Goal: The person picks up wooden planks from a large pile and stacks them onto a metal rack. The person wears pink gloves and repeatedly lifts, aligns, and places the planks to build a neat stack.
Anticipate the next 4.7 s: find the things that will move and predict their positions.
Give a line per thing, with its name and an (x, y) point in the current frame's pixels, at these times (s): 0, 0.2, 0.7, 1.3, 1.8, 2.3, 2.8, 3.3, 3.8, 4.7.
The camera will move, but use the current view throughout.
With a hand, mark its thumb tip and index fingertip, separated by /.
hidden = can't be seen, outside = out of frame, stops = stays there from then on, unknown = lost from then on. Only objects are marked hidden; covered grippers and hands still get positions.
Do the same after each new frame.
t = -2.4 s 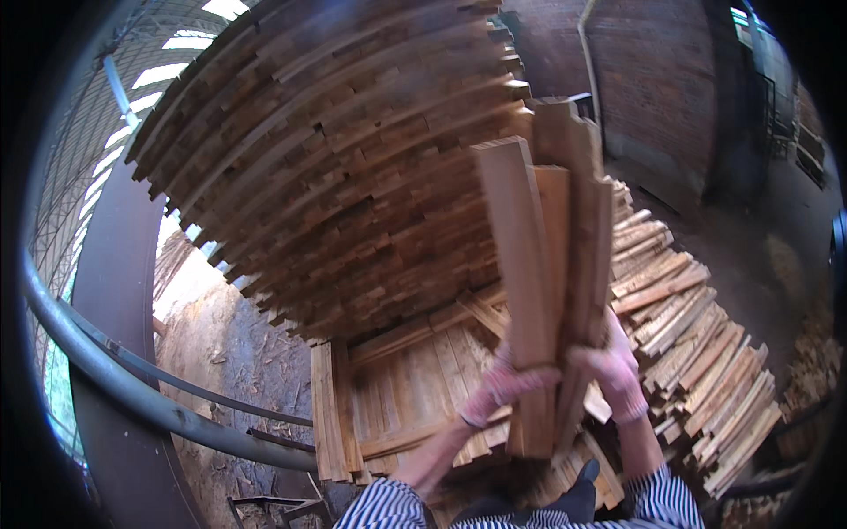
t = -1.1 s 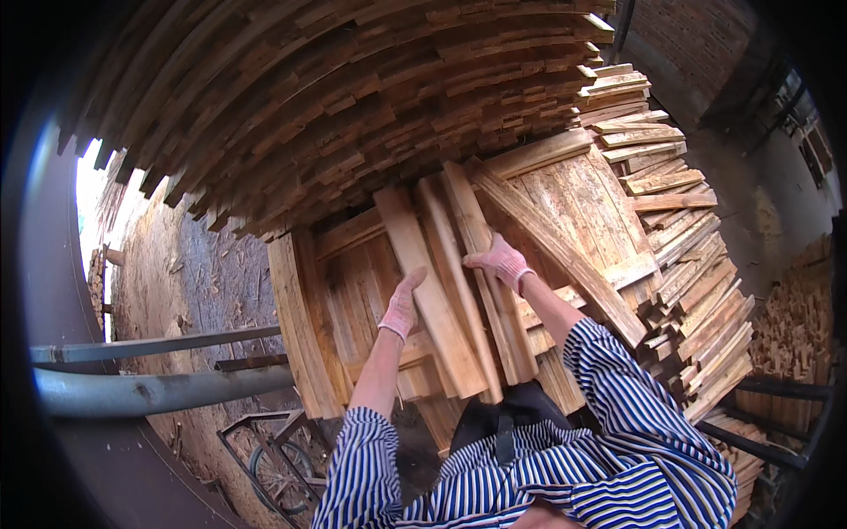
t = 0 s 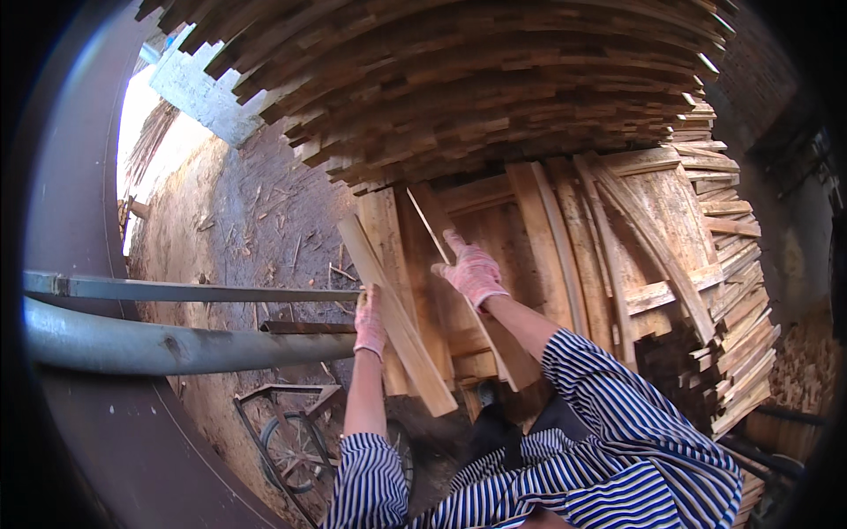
bundle of wide wooden planks: (397, 317) (412, 308) (536, 272) (497, 293) (470, 283) (439, 282) stops
flat brown wooden plank: (470, 288) (433, 267) (420, 283) (420, 283) (420, 283) (420, 283) (420, 283) (420, 283) (420, 283) hidden
flat pale wooden plank: hidden hidden hidden (555, 265) (522, 271) (502, 273) (467, 279) (453, 280) stops
bunch of narrow wooden planks: (593, 258) (593, 258) (593, 258) (593, 258) (593, 258) (593, 258) (593, 258) (593, 258) (582, 254) (495, 279)
left hand: (372, 286)/(377, 284) (386, 278)/(391, 278) (473, 250)/(482, 248) (494, 263)/(496, 261) (483, 270)/(449, 257) (369, 278)/(353, 276) (369, 294)/(365, 281) (361, 280)/(357, 276) (361, 277)/(356, 277) (375, 290)/(373, 283)
right hand: (437, 270)/(454, 231) (408, 252)/(429, 228) (516, 279)/(536, 234) (546, 272)/(560, 239) (512, 269)/(521, 236) (492, 255)/(503, 253) (455, 262)/(469, 265) (582, 223)/(589, 212) (571, 250)/(585, 215) (473, 265)/(492, 237)

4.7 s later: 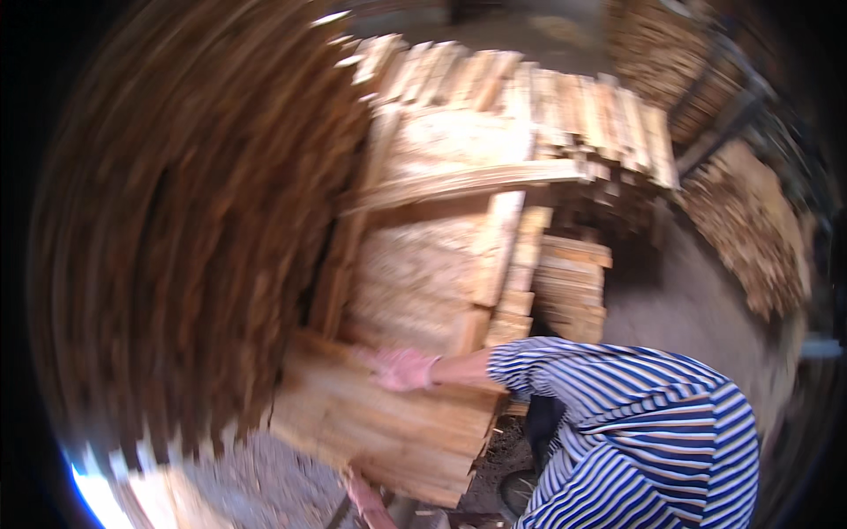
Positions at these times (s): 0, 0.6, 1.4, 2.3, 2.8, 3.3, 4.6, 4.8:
bundle of pale wooden slats: hidden hidden (636, 135) (625, 146) (630, 167) (558, 87) (451, 336) (444, 331)
curved pale wooden slat: hidden hidden hidden hidden hidden hidden (458, 177) (478, 124)
left hand: (356, 466)/(350, 462) (478, 364)/(452, 349) (612, 180)/(608, 192) (629, 184)/(614, 185) (637, 164)/(638, 172) (609, 97)/(565, 83) (392, 355)/(397, 332) (393, 355)/(398, 331)
right hand: (372, 382)/(356, 348) (513, 358)/(485, 341) (645, 158)/(647, 163) (630, 160)/(634, 162) (639, 175)/(637, 184) (616, 208)/(601, 161) (473, 208)/(457, 170) (458, 313)/(422, 277)

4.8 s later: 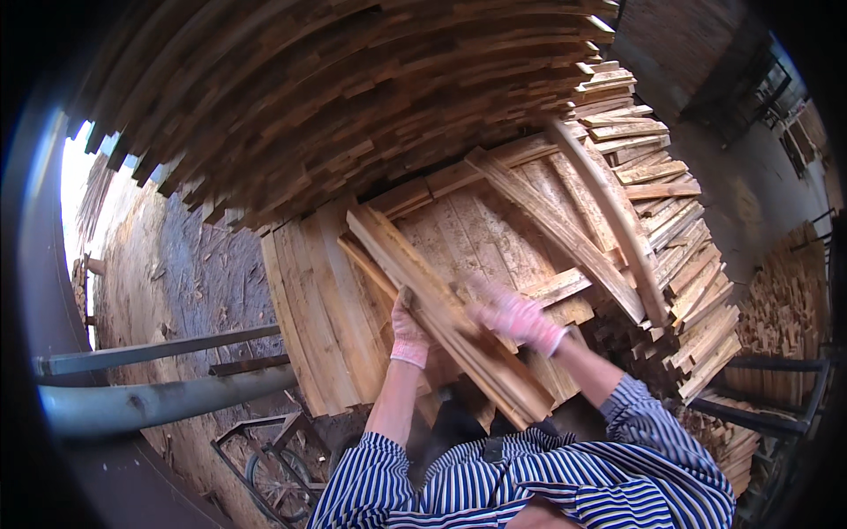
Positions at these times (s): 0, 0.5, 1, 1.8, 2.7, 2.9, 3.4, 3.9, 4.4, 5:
long rough wooden plank: (559, 233) (559, 233) (559, 233) (559, 233) (606, 218) (530, 219) (320, 273) (378, 239) hidden hidden
bundle of pale wooden slats: (443, 315) (363, 342) (390, 312) (408, 288) (408, 288) (408, 288) (408, 288) (408, 288) hidden hidden
curved pale wooden slat: (618, 218) (618, 218) (618, 218) (618, 218) (623, 212) (539, 237) hidden hidden hidden hidden
left hand: (396, 293)/(416, 282) (332, 303)/(358, 293) (368, 282)/(384, 278) (370, 300)/(338, 265) (383, 299)/(350, 265) (381, 300)/(349, 268) (411, 322)/(400, 299) (396, 324)/(386, 306) (551, 314)/(548, 293) (649, 330)/(644, 333)
right hand: (462, 317)/(468, 270) (404, 296)/(412, 265) (369, 333)/(389, 285) (444, 241)/(454, 211) (604, 218)/(611, 189) (529, 256)/(528, 213) (288, 303)/(279, 299) (370, 324)/(358, 285) (658, 320)/(672, 332) (684, 319)/(698, 323)

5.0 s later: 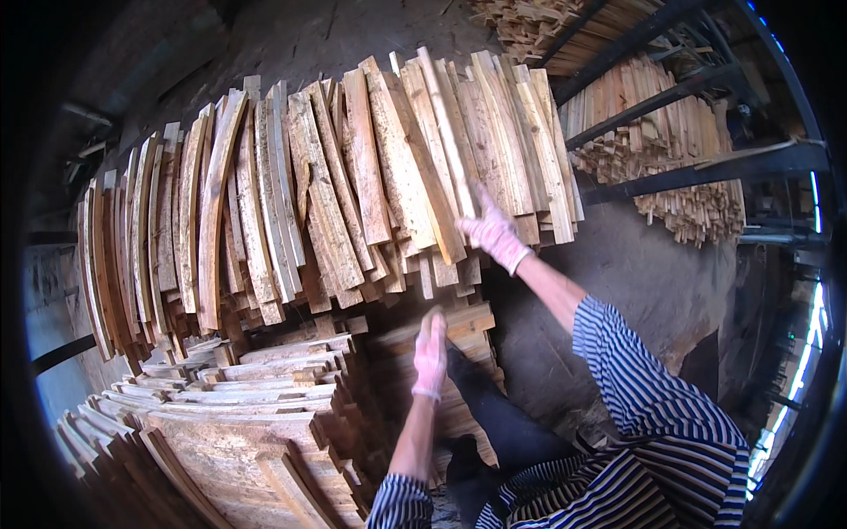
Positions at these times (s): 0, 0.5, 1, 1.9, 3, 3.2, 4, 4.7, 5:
bundle of orange-tinted planks: (423, 159) (431, 151) (461, 176) (371, 218) (400, 320) (337, 472) outside outside outside
left hand: (432, 318)/(436, 309) (402, 220)/(367, 212) (383, 209)/(357, 208) (332, 262)/(311, 277) (429, 333)/(423, 312) (470, 457)/(413, 399) outside outside outside
right hand: (442, 219)/(464, 173) (453, 226)/(454, 194) (495, 272)/(490, 232) (405, 303)/(417, 234) (479, 397)/(481, 343) (501, 467)/(471, 376) outside outside outside

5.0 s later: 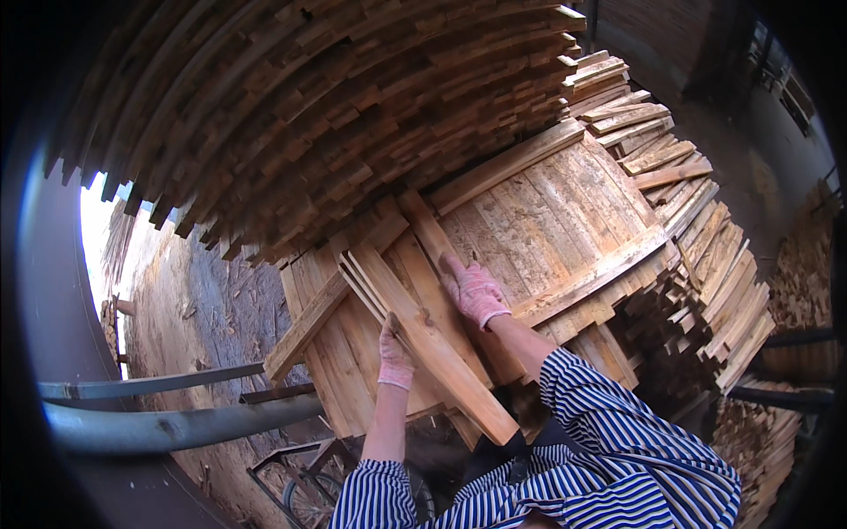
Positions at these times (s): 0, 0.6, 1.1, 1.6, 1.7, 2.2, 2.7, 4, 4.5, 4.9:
long rough wooden plank: (328, 299) (328, 299) (328, 299) (328, 299) (328, 299) (328, 299) (350, 276) hidden hidden hidden
bundle of orange-tinted planks: (426, 341) (424, 342) (441, 319) (440, 330) (439, 331) (526, 261) (496, 278) hidden hidden hidden
small wood splinter: hidden hidden hidden hidden hidden hidden hidden (631, 271) (589, 434) (601, 444)
bundle of greyish wooden slats: (686, 211) (686, 211) (686, 211) (686, 211) (686, 211) (686, 211) (686, 211) (686, 211) (693, 209) (708, 213)
left hand: (386, 313)/(412, 305) (388, 316)/(415, 309) (413, 287)/(437, 284) (403, 287)/(443, 284) (405, 285)/(442, 283) (425, 275)/(380, 253) (343, 300)/(331, 273) (666, 323)/(656, 307) (674, 245)/(665, 217) (691, 245)/(682, 234)
right hand: (445, 280)/(448, 254) (445, 283)/(454, 254) (434, 331)/(449, 279) (448, 271)/(460, 244) (446, 269)/(459, 239) (495, 246)/(503, 223) (474, 247)/(488, 223) (680, 277)/(688, 272) (659, 407)/(668, 405) (681, 350)/(683, 352)

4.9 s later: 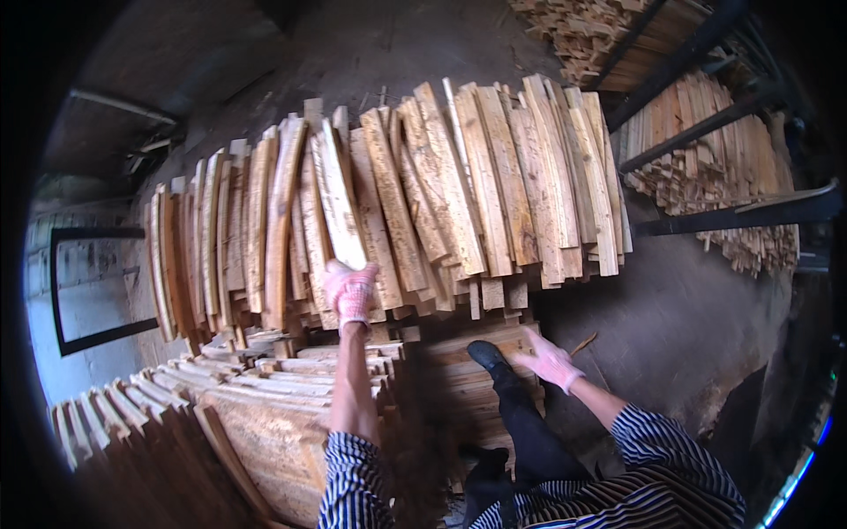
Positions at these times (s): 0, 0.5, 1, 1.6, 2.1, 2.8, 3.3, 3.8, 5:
bundle of greyish wooden slats: (341, 205) (366, 355) (172, 510) outside outside outside outside outside hidden
bunch of light wooden planks: (555, 159) (555, 159) (555, 159) (555, 159) (555, 159) (555, 159) (555, 159) (555, 159) (572, 194)
left hand: (376, 277)/(355, 275) (456, 461)/(403, 440) outside outside outside outside outside outside (554, 262)/(554, 268)
right hand: (514, 358)/(526, 327) (378, 378)/(384, 341) outside/(241, 515) outside outside outside/(280, 519) outside/(285, 526) outside (567, 252)/(579, 247)

